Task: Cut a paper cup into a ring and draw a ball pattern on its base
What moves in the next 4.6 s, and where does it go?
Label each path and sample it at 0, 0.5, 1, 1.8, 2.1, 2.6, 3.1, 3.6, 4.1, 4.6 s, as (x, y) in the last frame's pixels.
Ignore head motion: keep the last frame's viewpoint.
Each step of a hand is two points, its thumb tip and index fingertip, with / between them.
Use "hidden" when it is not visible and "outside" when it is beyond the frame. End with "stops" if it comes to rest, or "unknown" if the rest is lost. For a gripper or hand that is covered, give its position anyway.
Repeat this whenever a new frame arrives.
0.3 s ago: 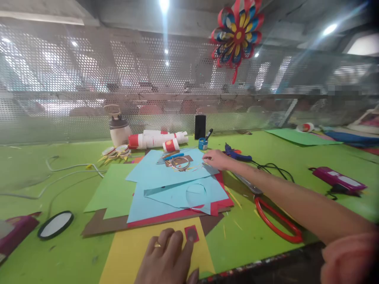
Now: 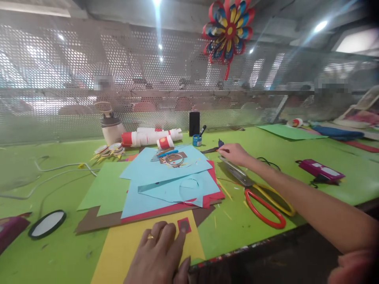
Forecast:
white pen: (236, 169) (236, 169) (236, 169) (236, 169) (236, 169) (236, 169) (236, 169) (236, 169) (234, 168) (246, 160)
left hand: (181, 255)/(185, 233) (182, 253)/(188, 232) (184, 252)/(189, 234) (185, 253)/(187, 239) (185, 255)/(187, 241) (184, 253)/(187, 238) (182, 249)/(188, 232) stops
right hand: (217, 153)/(217, 151) (232, 168)/(228, 172) (196, 187)/(196, 183) (178, 190)/(177, 182) (180, 170)/(179, 163) (185, 167)/(183, 161) (214, 200)/(212, 201) (203, 194)/(203, 195) (228, 162)/(227, 158) (242, 151)/(236, 154)

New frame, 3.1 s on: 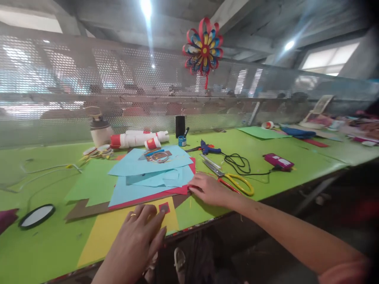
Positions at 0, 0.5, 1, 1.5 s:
white pen: (212, 163) (212, 163) (210, 163) (219, 154)
right hand: (191, 188)/(190, 190) (183, 184)/(183, 186) (206, 158)/(207, 155) (215, 148)/(212, 150)

